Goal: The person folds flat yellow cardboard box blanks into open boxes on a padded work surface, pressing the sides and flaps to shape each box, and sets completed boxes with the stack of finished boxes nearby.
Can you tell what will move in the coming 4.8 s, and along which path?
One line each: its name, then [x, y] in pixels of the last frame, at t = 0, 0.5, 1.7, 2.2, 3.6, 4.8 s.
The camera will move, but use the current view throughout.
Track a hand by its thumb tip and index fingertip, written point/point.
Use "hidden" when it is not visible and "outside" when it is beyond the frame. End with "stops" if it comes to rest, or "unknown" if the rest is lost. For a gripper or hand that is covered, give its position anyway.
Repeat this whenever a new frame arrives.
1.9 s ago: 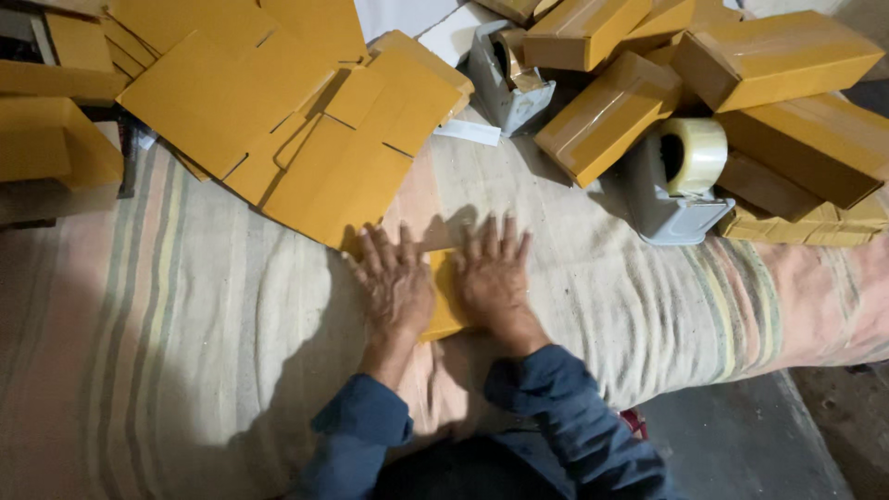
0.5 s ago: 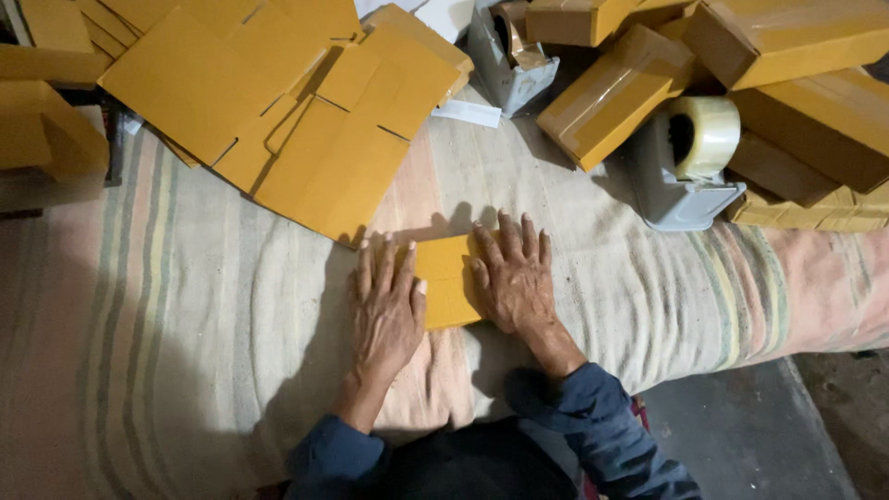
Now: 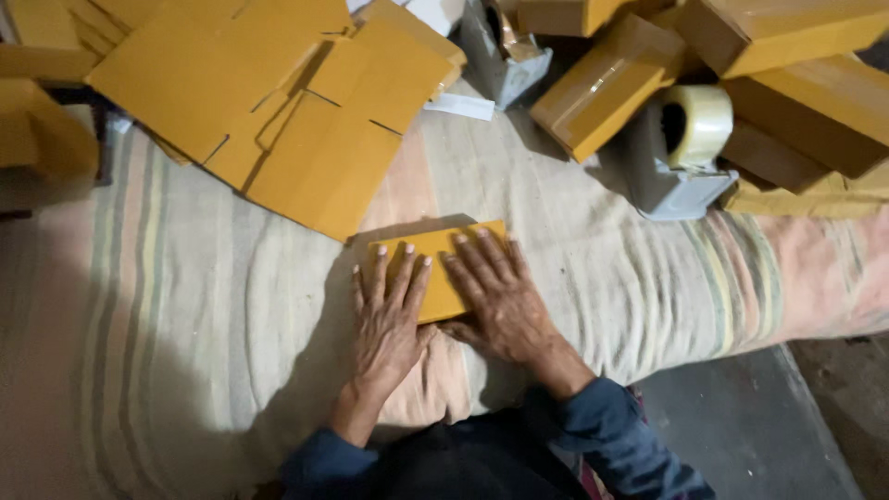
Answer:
left hand: [438, 330]/[424, 259] [444, 321]/[418, 257] [406, 251]/[386, 222] [418, 245]/[407, 243] [422, 291]/[402, 258] [411, 263]/[387, 227]
right hand: [448, 325]/[453, 254] [456, 291]/[472, 239] [465, 234]/[481, 201] [445, 243]/[450, 230] [453, 272]/[473, 232] [441, 258]/[476, 216]

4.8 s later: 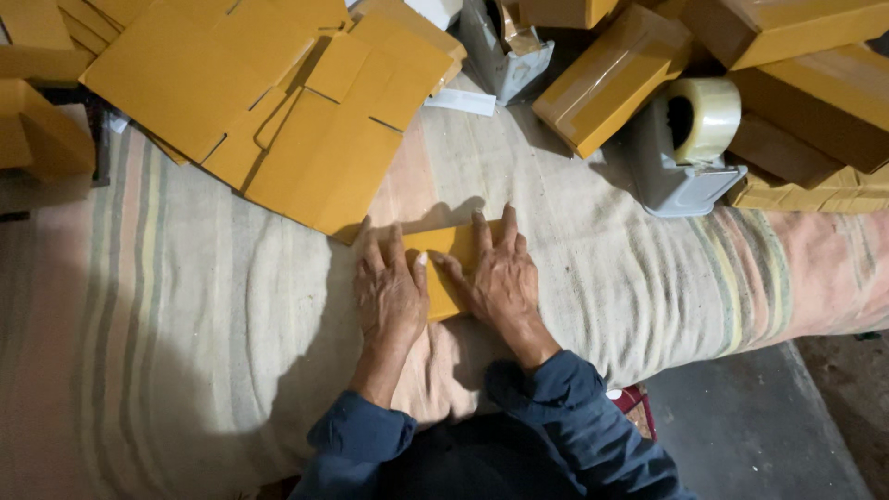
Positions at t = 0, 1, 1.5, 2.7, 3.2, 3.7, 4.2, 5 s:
left hand: [420, 261]/[394, 225] [414, 239]/[396, 234] [422, 234]/[396, 229] [415, 261]/[388, 232] [409, 260]/[389, 231] [415, 260]/[386, 235] [408, 260]/[387, 231] [419, 260]/[387, 237]
right hand: [450, 257]/[485, 213] [467, 219]/[482, 223] [447, 235]/[483, 232] [456, 252]/[477, 215] [467, 251]/[479, 216] [460, 251]/[479, 217] [486, 252]/[484, 214] [453, 252]/[482, 218]

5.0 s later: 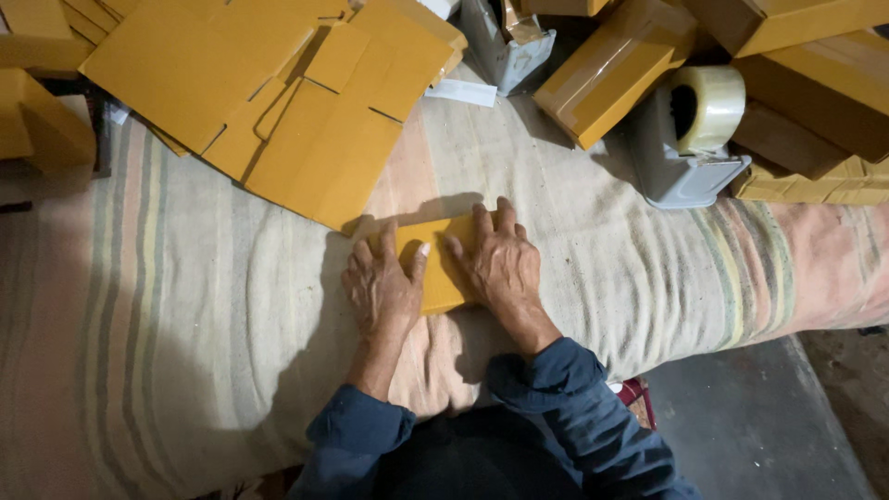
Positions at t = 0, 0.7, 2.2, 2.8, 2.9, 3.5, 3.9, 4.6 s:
yellow cardboard box: [439, 265] [441, 265] [435, 268] [441, 296] [444, 299] outside stops
yellow cardboard box blank: [347, 117] [347, 117] [347, 117] [347, 117] [347, 117] [347, 117] [341, 117] [434, 244]
left hand: [419, 249]/[388, 227] [420, 247]/[388, 226] [410, 246]/[386, 222] [421, 286]/[361, 236] [416, 296]/[370, 251] outside [284, 161]/[275, 170] [324, 264]/[335, 254]
right hand: [454, 241]/[482, 208] [454, 238]/[481, 206] [465, 233]/[489, 197] [517, 244]/[514, 215] [546, 243]/[522, 218] [510, 251]/[494, 245] [487, 251]/[482, 249] [574, 247]/[575, 215]

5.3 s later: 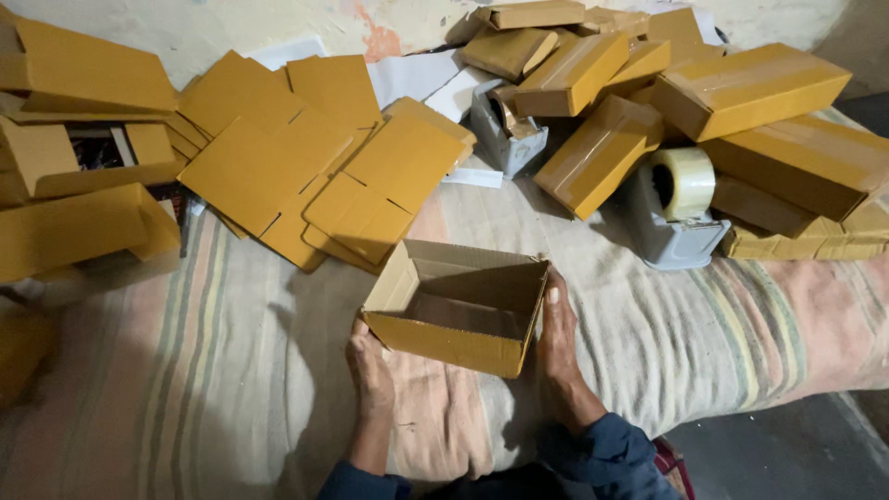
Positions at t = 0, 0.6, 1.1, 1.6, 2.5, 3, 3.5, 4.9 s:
yellow cardboard box blank: [456, 306] [434, 288] [438, 294] [437, 296] [429, 302] [446, 305] [439, 303] [436, 303]
left hand: [350, 326]/[376, 287] [389, 339]/[351, 287] [407, 323]/[403, 296] [403, 302]/[351, 245] [409, 291]/[392, 264] [433, 256]/[420, 252] [403, 251]/[394, 255] [413, 253]/[407, 271]
right hand: [555, 293]/[540, 266] [518, 291]/[518, 240] [479, 316]/[476, 302] [487, 300]/[519, 244] [436, 283]/[447, 244] [451, 284]/[459, 245] [427, 265]/[436, 253] [420, 251]/[447, 261]

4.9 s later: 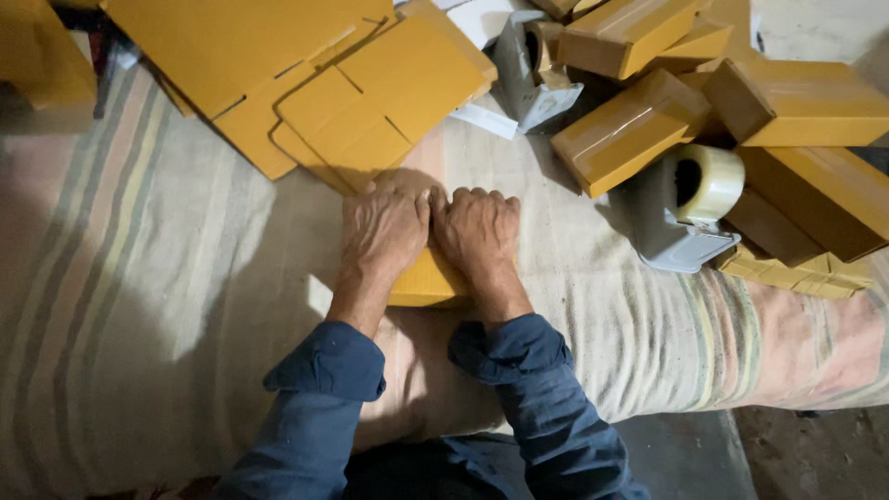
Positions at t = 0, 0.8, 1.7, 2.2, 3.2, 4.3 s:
yellow cardboard box blank: [431, 254] [414, 254] [404, 253] [400, 253] [394, 254] [390, 252]
left hand: [425, 191]/[408, 210] [410, 189]/[392, 208] [397, 188]/[368, 194] [386, 187]/[375, 196] [382, 196]/[370, 194] [377, 195]/[362, 202]
right hand: [433, 191]/[457, 210] [415, 194]/[432, 207] [417, 200]/[444, 208] [425, 194]/[437, 208] [419, 194]/[435, 202] [413, 200]/[429, 215]

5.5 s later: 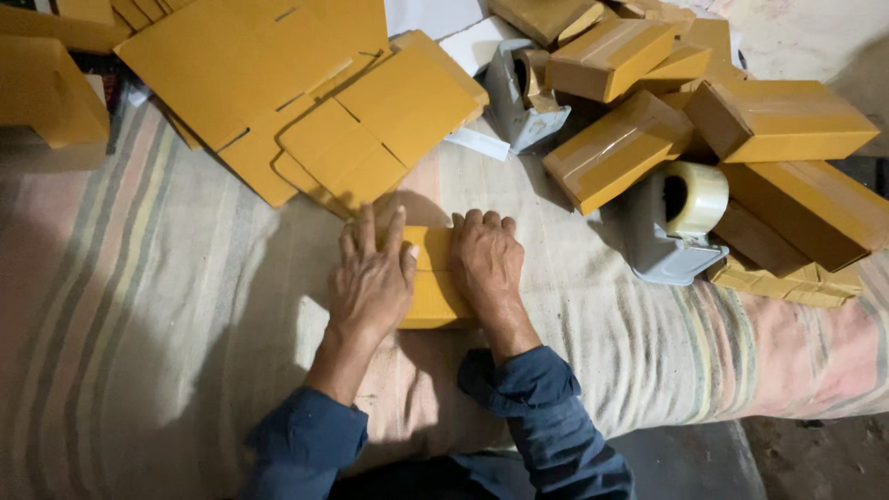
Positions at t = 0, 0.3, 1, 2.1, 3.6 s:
left hand: [415, 246]/[393, 208] [409, 246]/[389, 206] [394, 241]/[374, 203] [414, 226]/[401, 197] [415, 321]/[424, 241]
right hand: [456, 220]/[469, 228] [423, 250]/[446, 212] [471, 244]/[487, 206] [446, 229]/[459, 226] [448, 295]/[440, 237]

